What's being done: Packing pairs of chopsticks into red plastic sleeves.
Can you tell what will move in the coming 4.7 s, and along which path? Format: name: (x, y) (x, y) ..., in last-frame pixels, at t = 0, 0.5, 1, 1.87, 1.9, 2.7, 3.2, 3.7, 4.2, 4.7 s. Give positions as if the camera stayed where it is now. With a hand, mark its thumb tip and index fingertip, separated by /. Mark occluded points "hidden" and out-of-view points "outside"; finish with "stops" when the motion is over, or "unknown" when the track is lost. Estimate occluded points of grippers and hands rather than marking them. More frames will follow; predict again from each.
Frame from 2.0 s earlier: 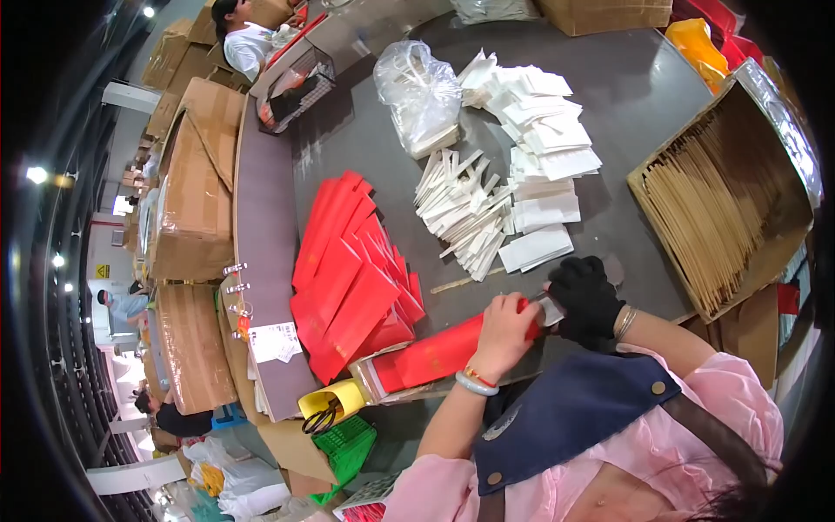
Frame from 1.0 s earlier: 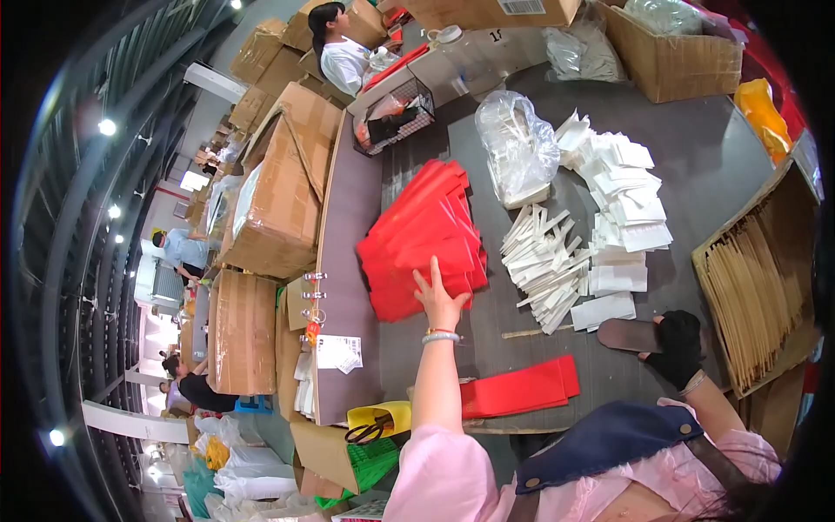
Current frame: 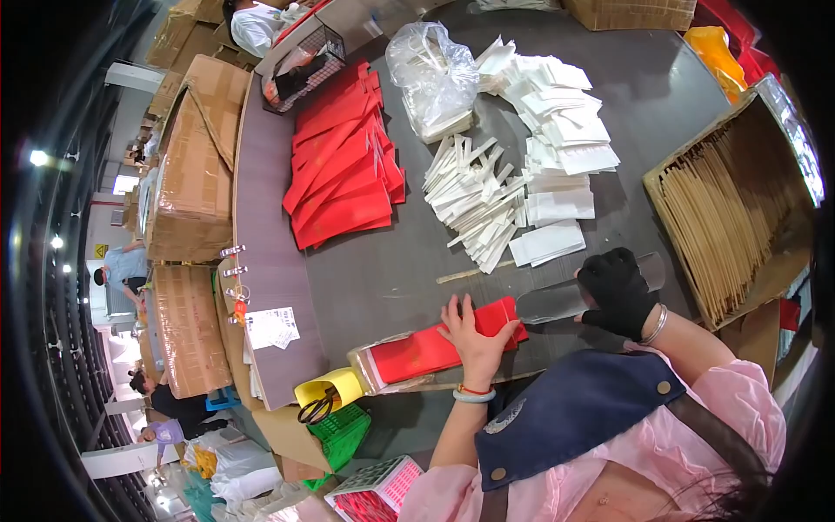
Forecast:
long metal guide blade: (587, 291) (537, 315) (582, 295) (582, 295) (582, 295) (567, 299) (581, 285) (535, 313) (551, 307) (551, 307)
red sleeve: (441, 345) (440, 343) (440, 343) (440, 343) (440, 343) (454, 340) (366, 273) stops
folded white napkin: hidden hidden (550, 242) (553, 302) (554, 304) hidden hidden hidden hidden hidden
left hand: (517, 323)/(466, 297) (496, 265)/(474, 248) (477, 265)/(473, 262) (532, 320)/(522, 303) (532, 325)/(521, 304) (520, 333)/(531, 309) (511, 321)/(460, 294) (484, 279)/(468, 265) (461, 263)/(458, 256) (522, 264)/(512, 245)
right hand: (583, 321)/(582, 277) (562, 307)/(561, 267) (741, 249)/(746, 236) (636, 272)/(627, 258) (626, 279)/(616, 265) (568, 326)/(560, 280) (583, 313)/(585, 271) (568, 303)/(567, 263) (743, 247)/(747, 235) (739, 245)/(744, 234)

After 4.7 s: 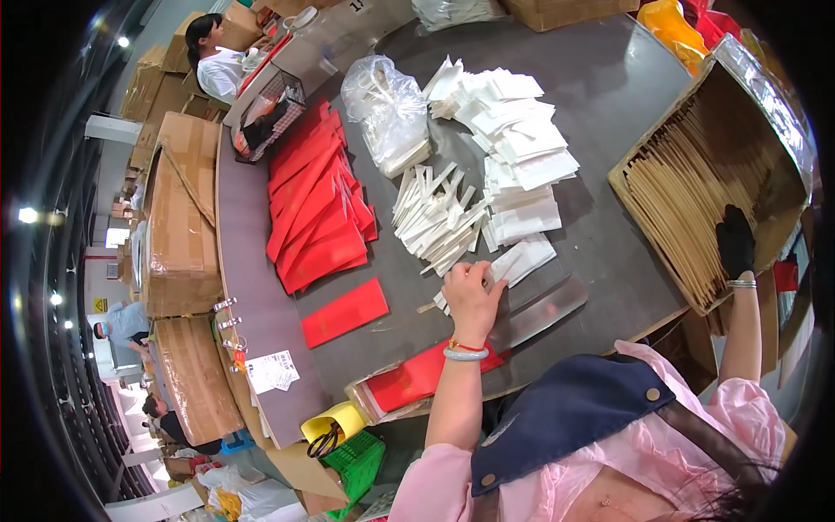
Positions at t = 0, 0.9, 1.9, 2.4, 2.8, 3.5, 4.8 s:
long metal guide blade: (530, 320) (530, 320) (568, 284) (534, 324) (531, 321) (531, 321) (566, 271)
red sleeve: (424, 371) (425, 370) (337, 307) stops
red sleeve: hidden hidden (449, 360) (427, 371) (424, 370) (424, 370) (389, 363)
folded white napkin: (522, 260) (535, 311) hidden hidden hidden hidden hidden
left hand: (500, 282)/(487, 266) (510, 348)/(491, 319) (446, 329)/(421, 305) (500, 337)/(449, 315) (459, 298)/(456, 297) (505, 283)/(492, 273) (448, 329)/(449, 321)
right hand: (723, 220)/(726, 208) (592, 294)/(584, 286) (573, 307)/(571, 267) (534, 349)/(521, 312) (709, 212)/(713, 194) (741, 216)/(744, 203) (573, 304)/(569, 262)

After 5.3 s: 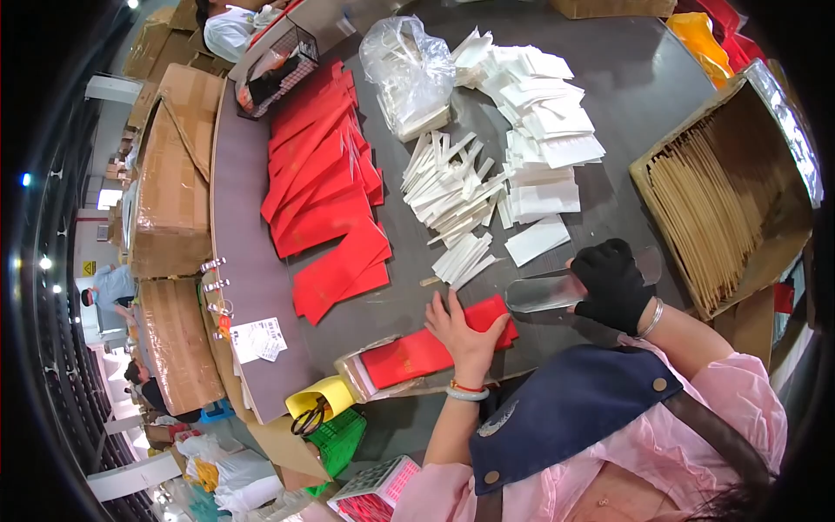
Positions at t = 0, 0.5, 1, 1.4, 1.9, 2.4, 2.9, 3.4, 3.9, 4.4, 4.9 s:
long metal guide blade: (577, 286) (530, 313) (549, 308) (549, 308) (549, 308) (575, 277) (583, 275) (533, 311) (542, 304) stops
red sleeve: (424, 350) (424, 347) (426, 348) (426, 348) (428, 349) (438, 344) (346, 288) stops
red sleeve: hidden hidden hidden hidden hidden hidden (462, 334) (428, 346) stops
pair of wooden chopsticks: hidden hidden hidden (740, 175) (555, 301) hidden hidden hidden hidden hidden hidden
folded white napkin: (538, 240) (538, 240) (538, 240) (540, 241) (546, 296) hidden hidden hidden hidden hidden hidden
folded white napkin: hidden hidden hidden hidden (541, 238) (541, 238) (541, 238) (541, 238) (541, 238) (535, 244) (544, 294)
left hand: (503, 316)/(454, 292) (490, 297)/(465, 278) (520, 258)/(511, 245) (523, 262)/(515, 251) (510, 336)/(497, 303) (529, 318)/(526, 283) (464, 309)/(433, 280) (502, 316)/(455, 289) (462, 259)/(460, 258) (520, 261)/(513, 248) (511, 334)/(497, 300)
right hand: (575, 311)/(574, 269) (535, 329)/(527, 285) (727, 235)/(730, 220) (740, 226)/(745, 215) (599, 288)/(591, 279) (542, 316)/(536, 286) (584, 298)/(588, 255) (533, 334)/(528, 293) (735, 228)/(742, 215) (744, 232)/(746, 224) (606, 284)/(595, 273)

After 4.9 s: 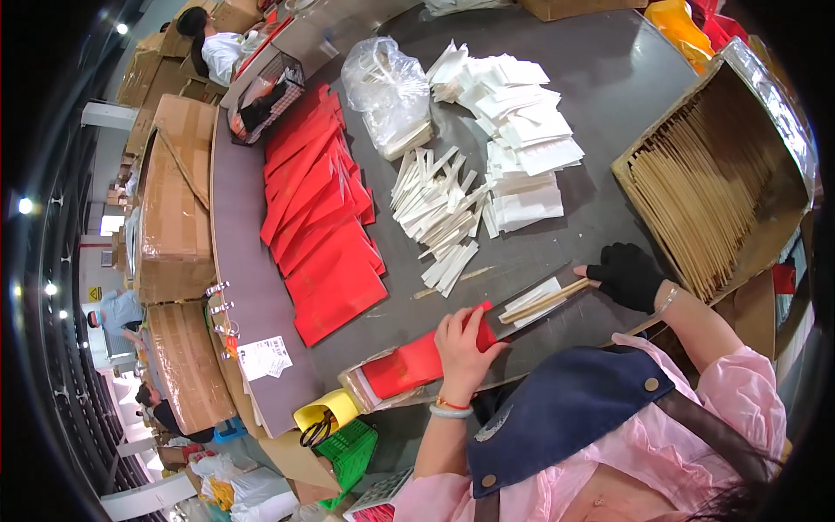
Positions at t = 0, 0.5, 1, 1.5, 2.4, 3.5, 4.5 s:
long metal guide blade: (532, 313) (555, 280) (566, 264) (537, 306) (536, 306) (536, 306) (563, 237)
red sleeve: (420, 360) (423, 357) (334, 315) stops
red sleeve: hidden hidden (453, 343) (421, 360) (414, 361) (421, 359) (387, 317)
folded white napkin: hidden hidden hidden hidden (519, 213) (535, 297) hidden
left hand: (502, 341)/(486, 309) (519, 325)/(511, 287) (437, 307)/(412, 284) (499, 323)/(446, 301) (493, 240)/(489, 230) (505, 338)/(488, 307) (408, 317)/(406, 303)
right hand: (594, 285)/(582, 275) (529, 323)/(521, 297) (576, 290)/(577, 245) (536, 334)/(529, 294) (712, 220)/(713, 208) (583, 283)/(575, 274) (566, 251)/(560, 232)

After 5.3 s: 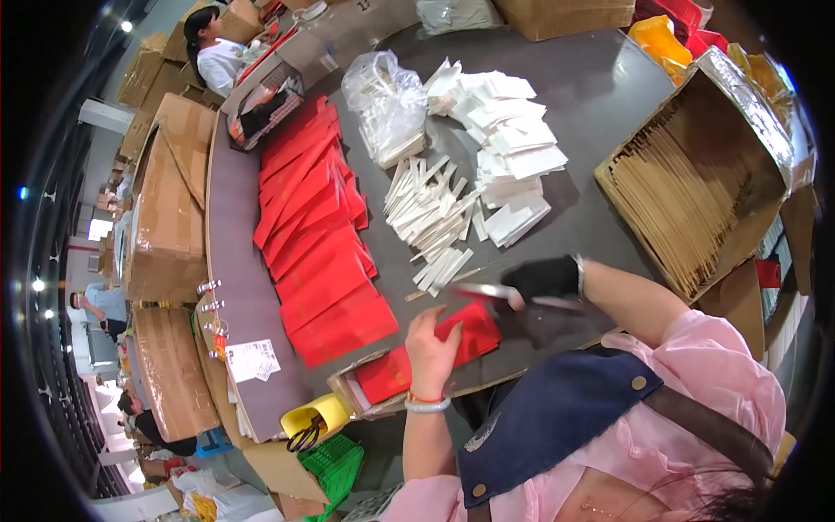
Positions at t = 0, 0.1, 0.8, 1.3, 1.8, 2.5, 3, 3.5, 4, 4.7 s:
long metal guide blade: (519, 296) (557, 330) (630, 331) (553, 302) (517, 317) (517, 317) (517, 317) (517, 317) (528, 301) (527, 305)
red sleeve: (437, 350) (437, 350) (437, 350) (406, 366) (403, 371) (403, 371) (403, 371) (418, 364) (415, 362) (325, 305)
pair of wooden chopsticks: hidden hidden hidden hidden hidden hidden (599, 207) (516, 306) hidden hidden
folded white napkin: hidden hidden hidden hidden hidden hidden (522, 278) (520, 312) hidden hidden
left hand: (456, 328)/(441, 310) (456, 334)/(439, 318) (483, 337)/(442, 316) (481, 334)/(434, 319) (441, 291)/(435, 287) (494, 239)/(482, 229) (500, 289)/(491, 286) (505, 341)/(486, 305) (490, 335)/(494, 316) (483, 331)/(430, 309)
right hand: (517, 313)/(517, 308) (567, 339)/(563, 331) (639, 335)/(631, 319) (557, 323)/(546, 284) (577, 270)/(575, 235) (693, 228)/(694, 215) (648, 228)/(644, 224) (553, 289)/(551, 283) (538, 318)/(528, 279) (535, 331)/(525, 293)

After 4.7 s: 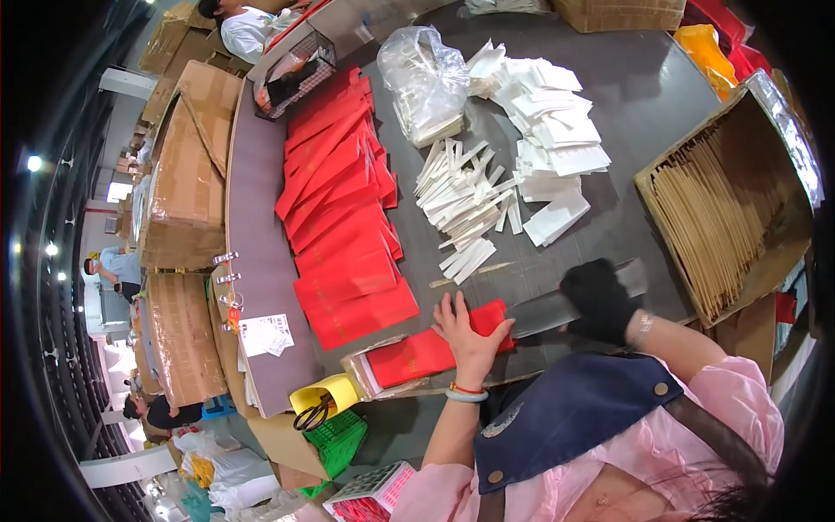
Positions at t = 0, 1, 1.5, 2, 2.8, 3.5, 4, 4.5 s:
pair of wooden chopsticks: hidden hidden (693, 211) (636, 232) (626, 230) (576, 268) (569, 278) (555, 295)
folded white napkin: hidden hidden hidden (559, 224) (535, 258) (556, 304) (553, 304) (558, 300)
left hand: (510, 323)/(459, 293) (535, 236)/(525, 233) (540, 232)/(529, 219) (542, 245)/(529, 238) (516, 276)/(511, 273) (526, 314)/(525, 308) (518, 299)/(512, 287) (526, 337)/(516, 299)
right hand: (562, 331)/(558, 291) (731, 240)/(732, 231) (684, 253)/(680, 245) (639, 259)/(634, 255) (639, 261)/(633, 257) (620, 276)/(615, 267) (616, 283)/(609, 273) (585, 286)/(588, 283)

